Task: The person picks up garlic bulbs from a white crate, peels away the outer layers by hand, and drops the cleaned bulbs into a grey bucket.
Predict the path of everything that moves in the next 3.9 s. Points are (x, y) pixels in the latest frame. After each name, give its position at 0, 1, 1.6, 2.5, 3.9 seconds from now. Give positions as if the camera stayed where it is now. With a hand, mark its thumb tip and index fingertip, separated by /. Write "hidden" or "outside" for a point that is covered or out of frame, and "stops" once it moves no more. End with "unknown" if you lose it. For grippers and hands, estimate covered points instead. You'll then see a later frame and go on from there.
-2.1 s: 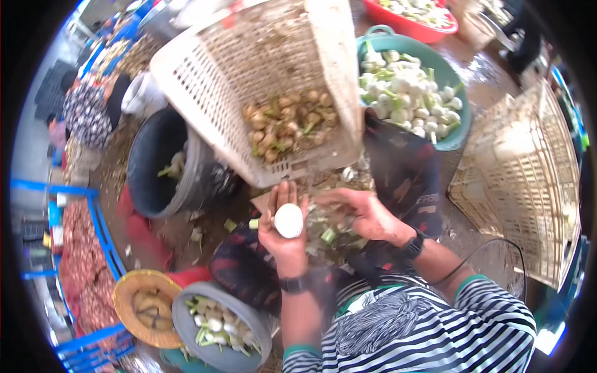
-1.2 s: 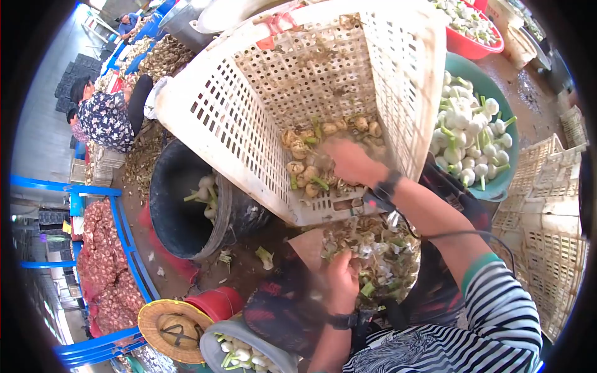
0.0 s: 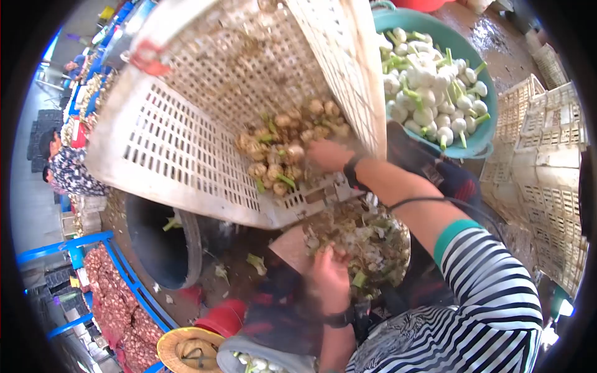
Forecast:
garlic bulb with green stalk: hidden (350, 270) (386, 293) (363, 287) (364, 287)
left hand: (330, 252)/(332, 247) (362, 273)/(337, 265) (409, 300)/(387, 285) (372, 293)/(364, 277) (356, 298)/(351, 274)
right hand: (318, 163)/(314, 159) (353, 283)/(356, 266) (391, 279)/(381, 259) (377, 283)/(367, 268) (381, 292)/(367, 278)

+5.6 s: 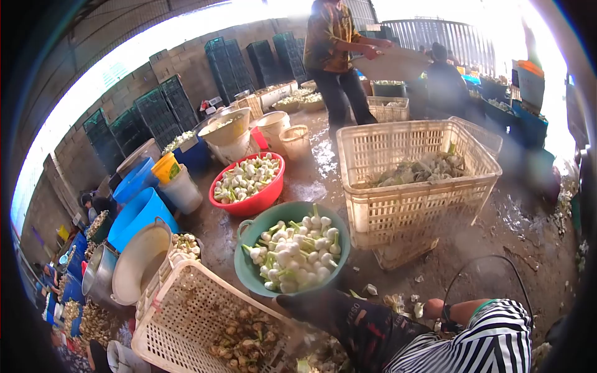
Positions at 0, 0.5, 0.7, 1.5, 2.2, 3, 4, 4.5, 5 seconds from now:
garlic bulb with green stalk: hidden (311, 364) (312, 372) outside outside (306, 367) (309, 367) (316, 370) outside
left hand: outside (317, 368)/(304, 361) (315, 369)/(302, 361) outside/(302, 371) (315, 367)/(300, 366) (313, 369)/(295, 364) (300, 364)/(303, 357) (306, 367)/(296, 361) outside/(281, 365)
right hand: (422, 311)/(422, 309) (321, 367)/(306, 350) (321, 366)/(307, 358) (318, 353)/(314, 350) (333, 372)/(330, 369) (326, 348)/(317, 344) (311, 347)/(312, 350) (321, 367)/(319, 365) (324, 359)/(314, 353)

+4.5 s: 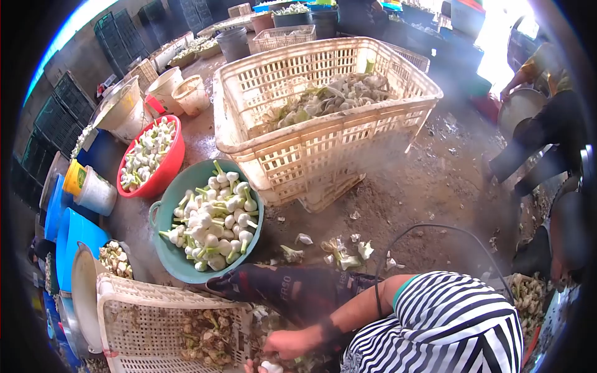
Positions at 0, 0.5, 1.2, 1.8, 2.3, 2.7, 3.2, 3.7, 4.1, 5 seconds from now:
garlic bulb with green stalk: (271, 367) outside outside (263, 370) hidden hidden hidden hidden (294, 371) outside
small garlic bulb with green stalk: hidden hidden hidden hidden outside (258, 359) (287, 355) (272, 359) (273, 366) outside
small knife: hidden hidden (251, 356) hidden hidden hidden hidden hidden (270, 353) (273, 367)
left hand: (259, 368)/(247, 363) outside/(238, 367) (257, 372)/(248, 371) (262, 364)/(248, 365) (260, 364)/(251, 367) (266, 355)/(256, 353) (288, 349)/(270, 345) (284, 354)/(259, 354) (284, 361)/(260, 360) outside/(277, 369)
right hand: (277, 358)/(274, 356) (275, 349)/(262, 346) (249, 359)/(245, 354) (227, 327)/(226, 325) (248, 365)/(245, 362) (257, 355)/(246, 353) (272, 344)/(264, 343) (280, 347)/(272, 349) (279, 353)/(269, 354) outside/(272, 366)

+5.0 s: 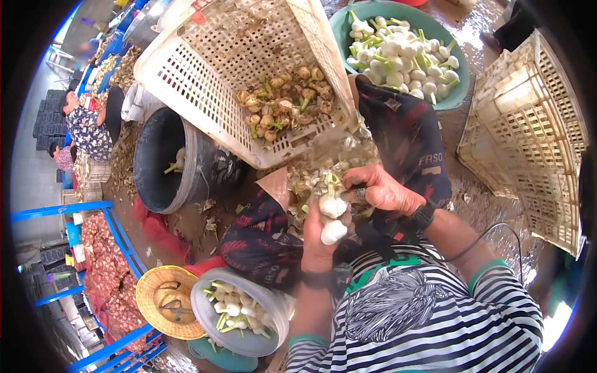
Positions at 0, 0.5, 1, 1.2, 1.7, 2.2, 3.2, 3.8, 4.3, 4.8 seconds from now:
garlic bulb with green stalk: (333, 232) (339, 220) (328, 228) (324, 227) (339, 208) (337, 221) (320, 212) (318, 220) (313, 215) (315, 200)
small garlic bulb with green stalk: (332, 205) (336, 194) (325, 199) (319, 195) (333, 184) (329, 193) (317, 184) (314, 197) (312, 194) (319, 184)
small knife: (354, 196) (353, 186) (385, 183) (398, 181) (431, 178) (355, 194) hidden (333, 202) hidden hidden
left hand: (311, 198)/(339, 199) (333, 197)/(328, 185) (321, 210)/(320, 192) (313, 208)/(314, 193) (342, 198)/(331, 175) (332, 191)/(329, 176) (310, 189)/(313, 177) (299, 193)/(308, 183) (299, 198)/(302, 186) (307, 181)/(320, 184)
right hand: (350, 201)/(346, 193) (346, 185)/(341, 180) (358, 199)/(346, 190) (373, 189)/(359, 183) (429, 177)/(425, 162) (367, 196)/(349, 183) (354, 179)/(337, 168) (332, 201)/(308, 182) (311, 131)/(304, 126) (306, 105)/(305, 104)

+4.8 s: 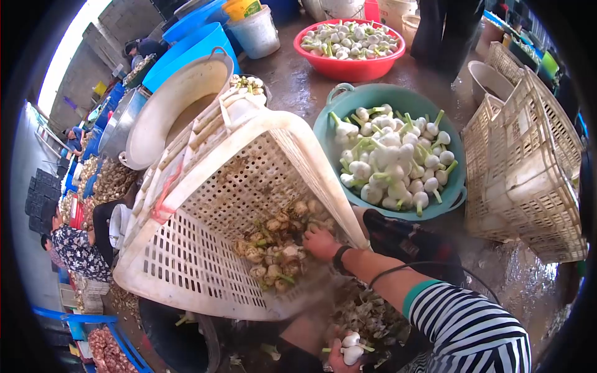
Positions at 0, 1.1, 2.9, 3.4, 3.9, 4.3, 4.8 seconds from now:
garlic bulb with green stalk: (352, 355) outside hidden hidden hidden hidden hidden
large garlic bulb with long stalk: hidden outside (362, 350) (370, 357) (378, 365) (381, 368) (379, 359)
left hand: (339, 341)/(353, 339) (367, 371)/(349, 360) unknown
right hand: (311, 246)/(310, 243) (368, 370)/(348, 362) (377, 348)/(367, 338) (381, 358)/(364, 342) (391, 367)/(382, 361) outside/(378, 370) (391, 367)/(385, 363)

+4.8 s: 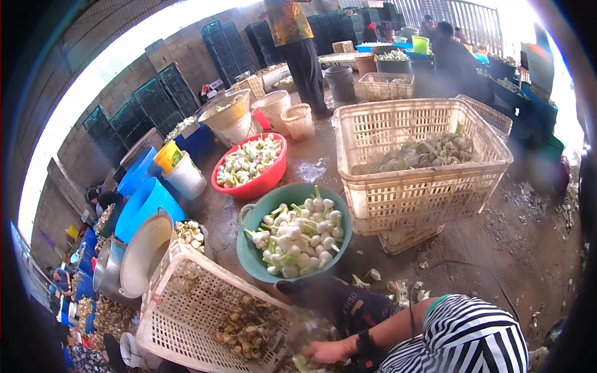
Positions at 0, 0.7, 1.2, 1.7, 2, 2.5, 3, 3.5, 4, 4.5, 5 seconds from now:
small garlic bulb with green stalk: hidden outside outside outside outside outside outside (253, 372) outside hidden hidden
large garlic bulb with long stalk: (306, 366) (296, 359) (297, 366) (297, 369) (298, 368) outside outside outside outside hidden hidden
brown unpeeled garlic bulb: hidden hidden hidden hidden hidden hidden hidden hidden (249, 327) (258, 350) outside
small knife: hidden (298, 361) (279, 339) (299, 359) hidden hidden hidden hidden hidden hidden (285, 363)
left hand: outside/(315, 368) (282, 372)/(276, 362) outside/(278, 368) outside outside outside outside outside/(238, 369) outside outside (288, 372)/(272, 370)
right hand: (311, 366)/(310, 367) (293, 364)/(282, 359) (287, 337)/(282, 334) (302, 362)/(290, 361) (305, 370)/(299, 368) (315, 363)/(311, 361) (288, 349)/(280, 347) (248, 339)/(238, 335) (251, 331)/(246, 326) (257, 343)/(252, 345) (272, 366)/(268, 363)

